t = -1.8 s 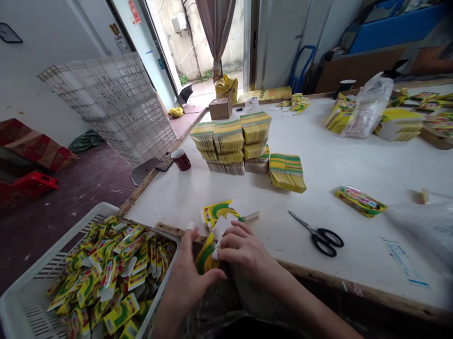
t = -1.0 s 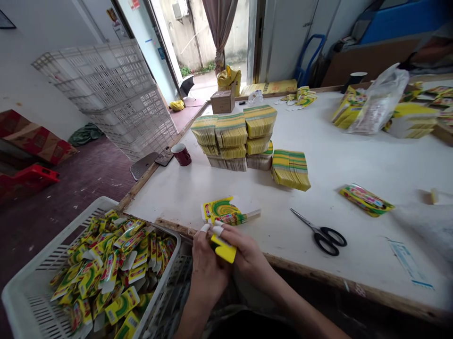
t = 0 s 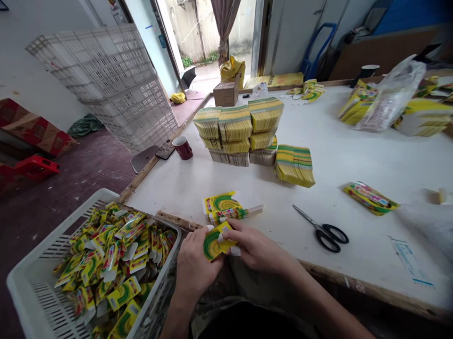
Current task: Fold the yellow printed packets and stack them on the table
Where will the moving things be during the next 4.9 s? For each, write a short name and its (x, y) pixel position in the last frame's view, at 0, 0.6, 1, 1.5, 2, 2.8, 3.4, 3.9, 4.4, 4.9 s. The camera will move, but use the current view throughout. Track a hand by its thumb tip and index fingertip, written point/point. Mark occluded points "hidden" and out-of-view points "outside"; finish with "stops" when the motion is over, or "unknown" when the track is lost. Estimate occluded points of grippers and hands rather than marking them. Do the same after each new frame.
yellow printed packet: (223, 202) (223, 202) (223, 202) (224, 202) (193, 245) (223, 236) (233, 249) (220, 245) (221, 237) (138, 230)
left hand: (220, 248)/(210, 229) (224, 245)/(212, 227) (218, 244)/(203, 228) (177, 232)/(149, 229) (172, 245)/(199, 230) (233, 249)/(215, 225) (237, 261)/(229, 236) (221, 251)/(211, 229) (226, 250)/(216, 226) (150, 232)/(144, 230)
right hand: (232, 248)/(221, 245) (229, 247)/(226, 218) (222, 235)/(216, 215) (241, 211)/(233, 197) (207, 269)/(205, 236) (235, 228)/(235, 204) (226, 244)/(220, 223) (233, 246)/(220, 222) (236, 247)/(225, 232) (236, 217)/(232, 200)

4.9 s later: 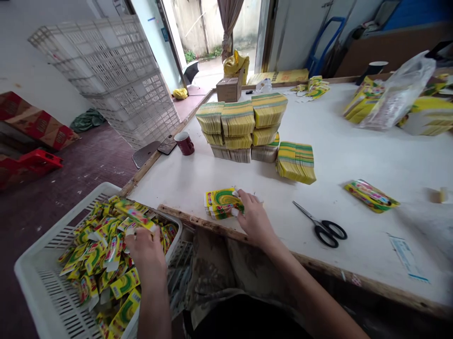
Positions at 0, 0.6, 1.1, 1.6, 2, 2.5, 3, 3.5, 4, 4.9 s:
yellow printed packet: (224, 199) (197, 232) (213, 232) (220, 249) (219, 227) (229, 230) (223, 244) (221, 236) (220, 242) (222, 237)
left hand: (152, 225)/(145, 224) (183, 233)/(203, 213) (205, 229)/(206, 220) (206, 318)/(219, 230) (233, 247)/(219, 222) (239, 246)/(218, 219) (235, 249)/(226, 222) (226, 250)/(219, 225) (225, 259)/(222, 233) (227, 253)/(222, 226)
right hand: (235, 212)/(232, 196) (216, 245)/(216, 220) (233, 231)/(226, 227) (242, 229)/(226, 234) (236, 229)/(238, 203) (236, 219)/(229, 214) (231, 245)/(217, 222) (235, 242)/(221, 236) (237, 248)/(227, 247) (229, 243)/(225, 224)

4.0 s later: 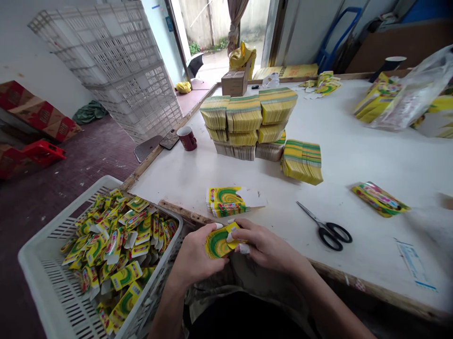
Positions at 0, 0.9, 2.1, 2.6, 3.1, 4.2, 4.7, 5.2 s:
yellow printed packet: (229, 198) (229, 198) (225, 198) (220, 202) (202, 234) (224, 223) (222, 220) (223, 219)
left hand: (226, 257)/(224, 231) (228, 250)/(224, 223) (195, 218)/(201, 212) (188, 219)/(186, 213) (186, 234)/(203, 217) (218, 231)/(217, 217) (217, 227)/(222, 217) (219, 226)/(223, 217)
right hand: (238, 246)/(229, 245) (231, 241)/(227, 222) (244, 208)/(238, 198) (234, 222)/(240, 211) (217, 245)/(224, 236) (236, 227)/(230, 224) (234, 226)/(234, 227) (237, 228)/(227, 221)

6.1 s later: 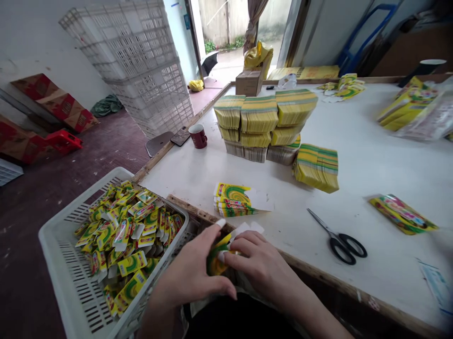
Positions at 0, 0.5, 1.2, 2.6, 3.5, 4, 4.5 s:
yellow printed packet: (224, 250) (237, 240) (237, 232) (222, 230) hidden hidden hidden
yellow printed packet: (234, 195) (234, 195) (234, 195) (234, 195) (219, 208) (224, 227) (230, 231)
left hand: (234, 287)/(226, 225) (247, 257)/(226, 221) (230, 243)/(224, 217) (217, 244)/(221, 225) (192, 229)/(196, 205) (210, 228)/(215, 221) (238, 251)/(229, 219)
right hand: (228, 265)/(222, 260) (251, 226)/(233, 224) (245, 233)/(232, 216) (224, 241)/(224, 227) (235, 226)/(238, 208) (229, 237)/(229, 228) (239, 238)/(238, 215)

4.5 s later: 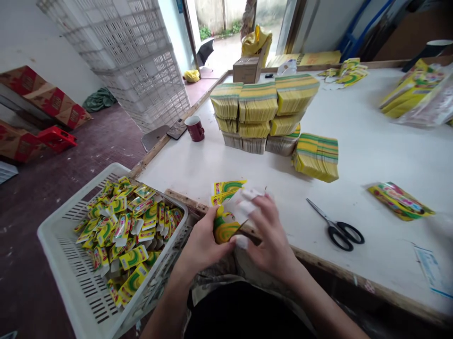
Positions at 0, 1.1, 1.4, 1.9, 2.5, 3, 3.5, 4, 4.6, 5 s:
yellow printed packet: (228, 222) (229, 223) (227, 225) (230, 229) (226, 219) (229, 217) (142, 209) (147, 211) stops
yellow printed packet: (224, 200) (224, 200) (224, 200) (224, 200) (224, 200) (224, 200) (228, 203) (230, 193) (199, 222) (218, 220)
left hand: (236, 242)/(227, 211) (229, 231)/(216, 206) (230, 238)/(220, 209) (231, 245)/(228, 209) (225, 227)/(206, 202) (221, 218)/(212, 207) (153, 222)/(160, 217) (186, 215)/(188, 210) (171, 216)/(199, 209) (199, 212)/(201, 204)
right hand: (237, 229)/(235, 206) (238, 225)/(224, 206) (238, 232)/(225, 209) (246, 236)/(229, 235) (242, 227)/(235, 221) (237, 223)/(240, 202) (253, 208)/(240, 193) (250, 203)/(239, 189) (210, 250)/(210, 220) (239, 223)/(232, 226)

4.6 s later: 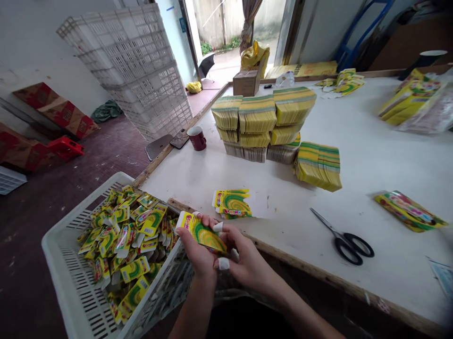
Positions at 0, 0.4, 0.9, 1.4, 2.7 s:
yellow printed packet: (202, 234) (222, 233) (233, 239) (242, 243) (230, 242)
left hand: (175, 229)/(203, 221) (203, 224)/(204, 216) (244, 254)/(231, 221) (247, 257)/(241, 226) (232, 258)/(230, 220)
right hand: (214, 264)/(214, 232) (243, 236)/(236, 239) (247, 236)/(252, 202) (239, 236)/(229, 218) (248, 255)/(228, 250)

